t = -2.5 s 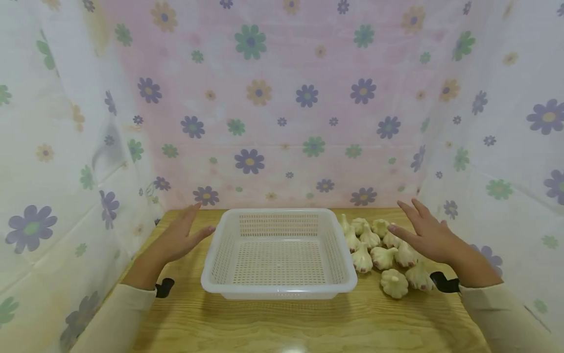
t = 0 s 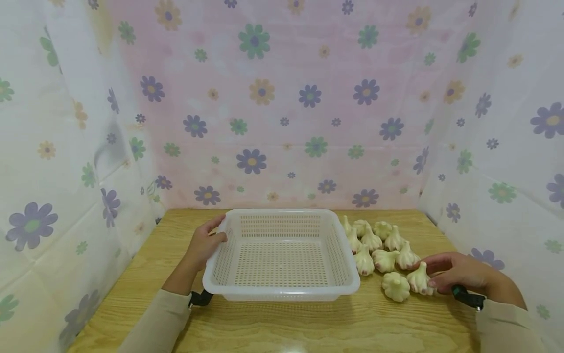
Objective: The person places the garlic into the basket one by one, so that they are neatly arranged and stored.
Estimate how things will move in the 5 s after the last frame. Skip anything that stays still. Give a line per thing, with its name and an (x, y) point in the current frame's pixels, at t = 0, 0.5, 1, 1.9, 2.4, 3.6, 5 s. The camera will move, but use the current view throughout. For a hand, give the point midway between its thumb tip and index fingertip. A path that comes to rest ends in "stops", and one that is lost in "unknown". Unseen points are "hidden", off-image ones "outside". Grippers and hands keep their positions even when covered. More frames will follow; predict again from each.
white garlic bulb: hidden (420, 279) (416, 270) (384, 239) (357, 229) (287, 226) (256, 249)

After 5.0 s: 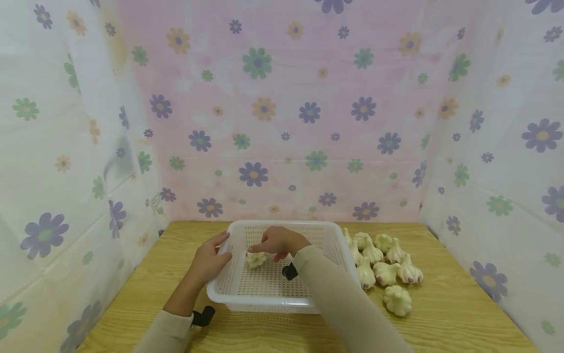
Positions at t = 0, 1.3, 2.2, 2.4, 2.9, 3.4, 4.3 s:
white garlic bulb: (256, 259) (252, 252) stops
right hand: (260, 250) (263, 258) (259, 257) (260, 258) (265, 246) (285, 233) (359, 240)

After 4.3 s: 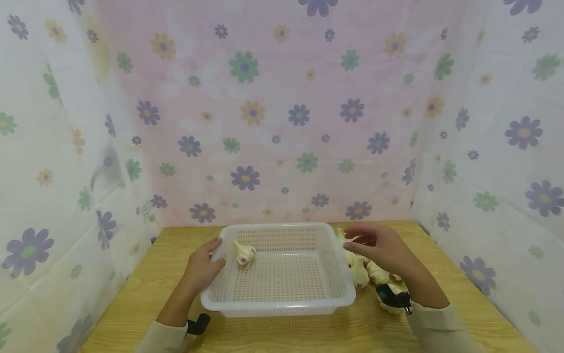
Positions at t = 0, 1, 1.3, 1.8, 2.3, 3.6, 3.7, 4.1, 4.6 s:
white garlic bulb: (390, 302) (390, 302) (390, 302) (390, 302) (387, 298) (380, 286) (378, 285) (377, 278) (368, 262)
right hand: (351, 240) (403, 267) (404, 276) (401, 282) (395, 289) (393, 279) (391, 278) (390, 272) (383, 258)

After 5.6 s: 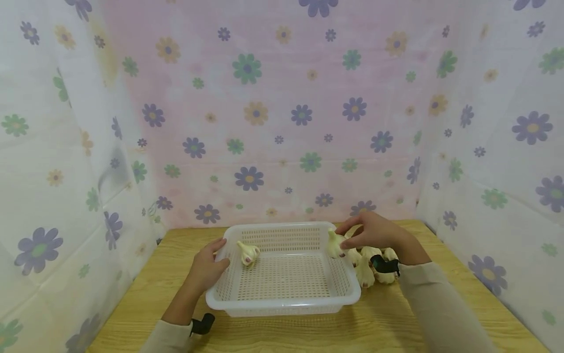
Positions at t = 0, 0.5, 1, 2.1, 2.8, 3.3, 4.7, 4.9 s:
white garlic bulb: (336, 244) (321, 241) (306, 240) (279, 243) (271, 249) (271, 252) stops
right hand: (345, 241) (330, 238) (313, 238) (287, 242) (280, 247) stops

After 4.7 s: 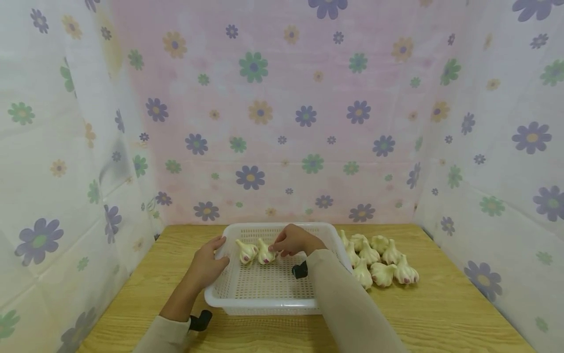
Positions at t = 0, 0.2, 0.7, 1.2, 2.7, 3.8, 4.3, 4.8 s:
right hand: (276, 251) (277, 250) (276, 242) (287, 236) (371, 235) (413, 245) (414, 257) (414, 262)

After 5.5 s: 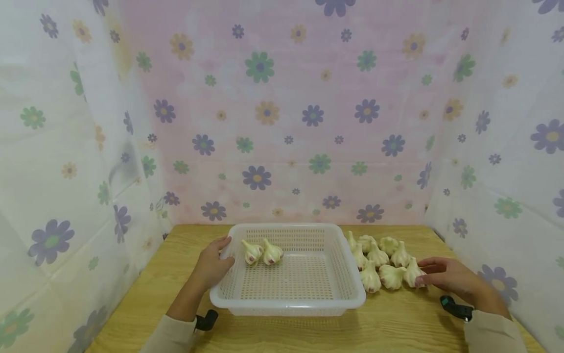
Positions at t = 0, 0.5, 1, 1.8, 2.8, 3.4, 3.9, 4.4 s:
white garlic bulb: (414, 275) (413, 274) (414, 274) (417, 266) (400, 238) (369, 226) (350, 225) (330, 226)
right hand: (425, 272) (425, 273) (426, 272) (431, 264) (413, 236) (380, 225) (360, 222) (339, 225)

